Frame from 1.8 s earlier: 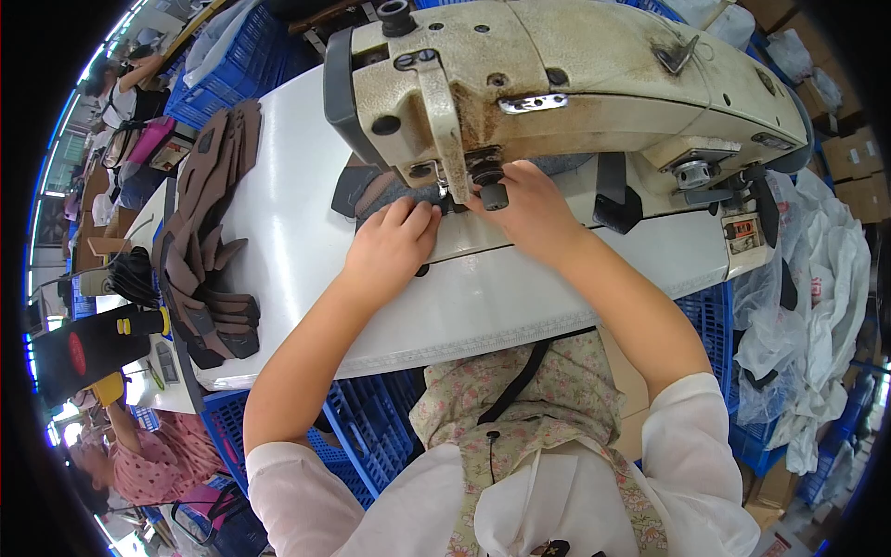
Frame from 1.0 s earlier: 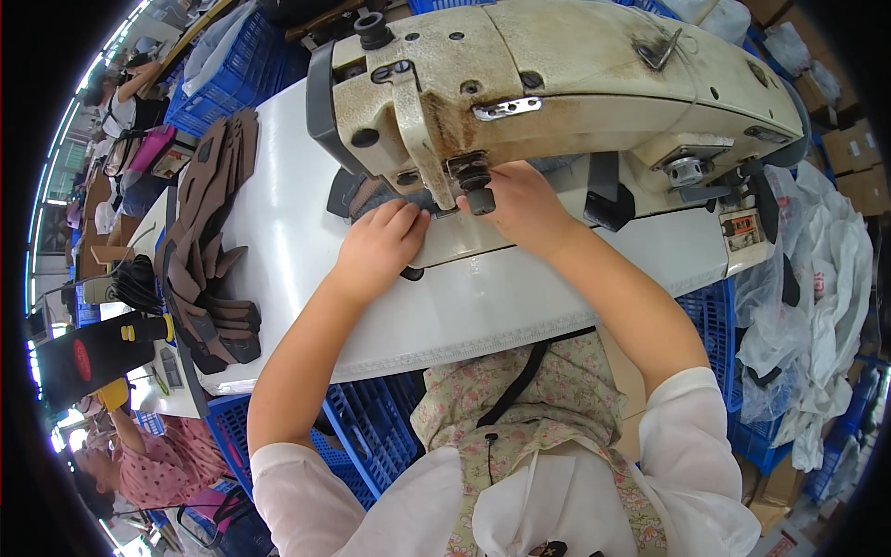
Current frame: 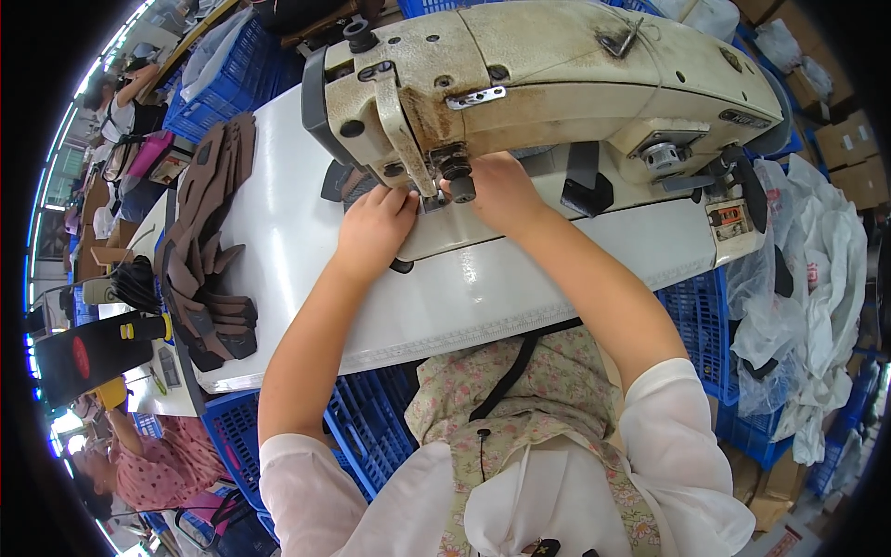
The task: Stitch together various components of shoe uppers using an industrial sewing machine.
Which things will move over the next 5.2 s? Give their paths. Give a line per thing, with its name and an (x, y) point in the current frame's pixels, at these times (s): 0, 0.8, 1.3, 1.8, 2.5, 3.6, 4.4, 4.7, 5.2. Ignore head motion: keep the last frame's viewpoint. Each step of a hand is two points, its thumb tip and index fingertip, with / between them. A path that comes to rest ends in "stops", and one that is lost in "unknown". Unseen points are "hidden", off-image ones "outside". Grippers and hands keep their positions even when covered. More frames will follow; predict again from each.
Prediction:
brown shoe upper with black patches: (359, 184) (355, 187) (356, 187) (352, 187) (448, 165) (337, 158) (355, 124) (360, 121) (353, 133)
orange-handled thread snips: (729, 214) (729, 214) (729, 214) (729, 214) (730, 219) (625, 263) (413, 279) (430, 281) (435, 295)
left hand: (412, 208)/(411, 201) (406, 214)/(412, 199) (407, 211)/(417, 197) (403, 215)/(410, 199) (373, 196)/(390, 173) (401, 217)/(396, 189) (426, 211)/(413, 176) (423, 211)/(409, 177) (416, 220)/(404, 181)
right hand: (455, 191)/(455, 185) (457, 192)/(456, 187) (456, 190)/(455, 188) (455, 189)/(454, 189) (724, 230)/(723, 223) (615, 247)/(612, 237) (413, 239)/(411, 211) (428, 254)/(417, 234) (420, 281)/(399, 246)

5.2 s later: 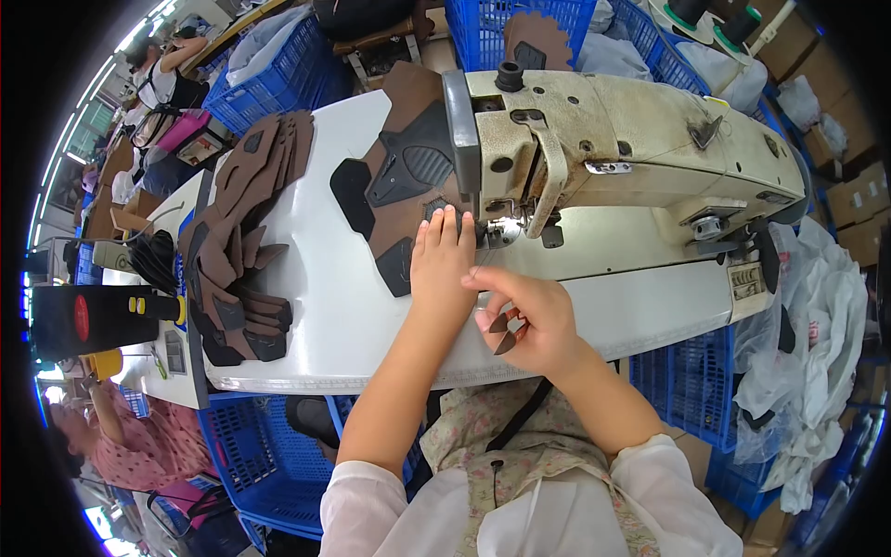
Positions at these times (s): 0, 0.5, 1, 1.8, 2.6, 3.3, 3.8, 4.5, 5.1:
brown shoe upper with black patches: (420, 156) (391, 158) (362, 159) (359, 132) (366, 119) (352, 96) (264, 70) (215, 331) (232, 382)
orange-handled thread snips: (511, 329) (512, 339) (432, 236) (467, 281) (478, 284) (476, 285) (469, 297) outside outside
left hand: (469, 253)/(462, 213) (421, 246)/(418, 211) (383, 265)/(365, 213) (415, 193)/(399, 141) (435, 163)/(381, 135) (344, 83)/(339, 90) (239, 72)/(240, 72) (153, 337)/(169, 314) (186, 382)/(193, 355)
right hand: (484, 313)/(476, 277) (489, 337)/(483, 290) (446, 248)/(442, 219) (472, 294)/(474, 256) (471, 294)/(473, 256) (468, 300)/(467, 260) (459, 301)/(459, 262) (349, 471)/(299, 468) (343, 509)/(302, 520)

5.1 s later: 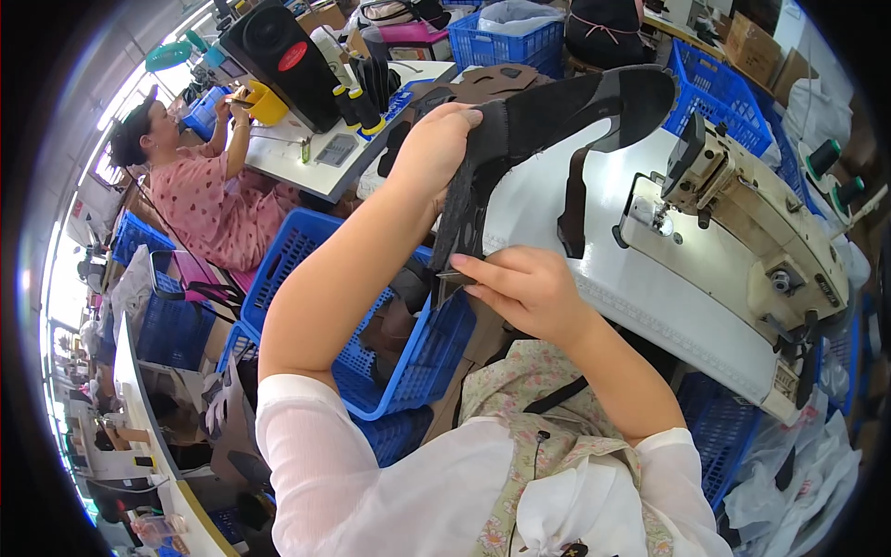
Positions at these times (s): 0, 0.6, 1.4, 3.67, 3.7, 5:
brown shoe upper with black patches: (498, 142) (517, 242) (503, 207) (186, 404) (193, 413) hidden
orange-handled thread snips: (464, 278) (592, 342) (551, 330) (538, 354) (541, 350) (659, 340)
left hand: (474, 111)/(486, 108) (536, 173)/(552, 159) (561, 211)/(565, 208) (203, 417)/(196, 400) (223, 423)/(216, 406) outside
right hand: (475, 293)/(457, 257) (592, 355)/(591, 305) (567, 339)/(570, 325) (565, 367)/(540, 330) (566, 364)/(542, 329) (643, 361)/(639, 332)

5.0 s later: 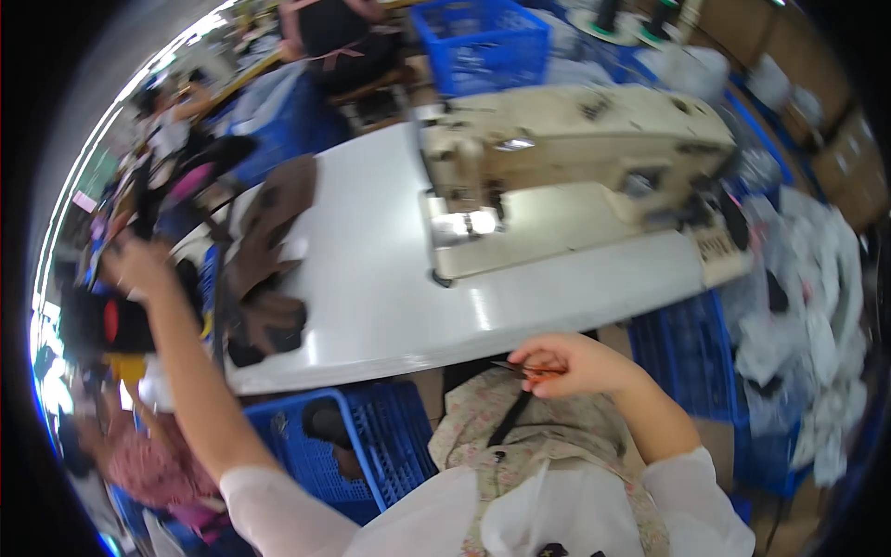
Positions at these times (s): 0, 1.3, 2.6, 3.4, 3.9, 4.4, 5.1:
orange-handled thread snips: (535, 370) (715, 255) stops
brown shoe upper with black patches: (150, 202) (395, 276) (395, 276) (499, 319) (517, 330) (529, 333) (518, 308)
long black patch: hidden (722, 206) (617, 385) (606, 324) (656, 307) (663, 316) (525, 255)
left hand: (133, 222)/(129, 212) (380, 419)/(382, 402) (521, 393)/(495, 375) (482, 305)/(487, 281) (458, 333)/(475, 282) (469, 359)/(488, 295) (481, 307)/(496, 265)
right hand: (538, 388)/(518, 361) (714, 220)/(734, 208) (648, 414)/(596, 370) (606, 337)/(587, 309) (659, 302)/(635, 288) (669, 311)/(644, 295) (525, 280)/(525, 244)

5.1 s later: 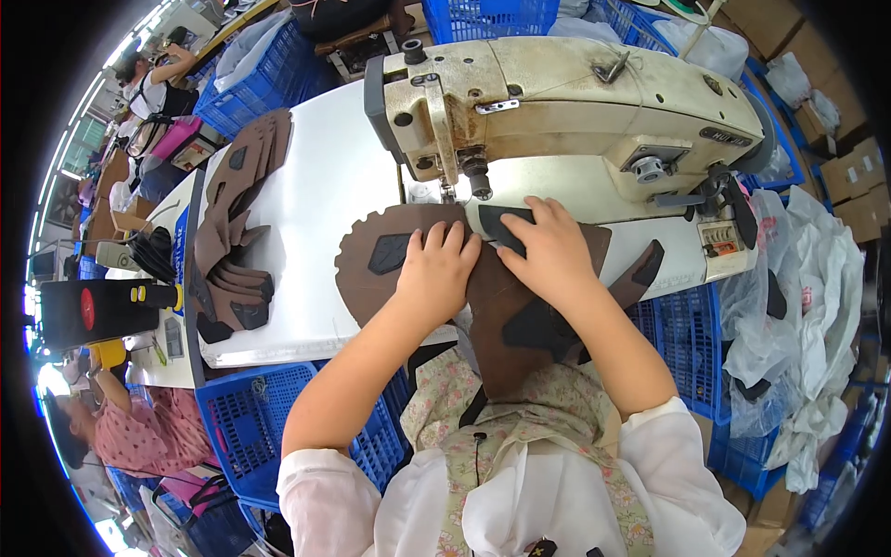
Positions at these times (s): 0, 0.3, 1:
brown shoe upper with black patches: (494, 290) (485, 287) (477, 276)
long black patch: (507, 227) (490, 233) (477, 220)
left hand: (455, 281)/(474, 236) (452, 276)/(470, 233) (445, 255)/(460, 215)
right hand: (505, 255)/(507, 215) (494, 257)/(492, 227) (488, 241)/(485, 211)

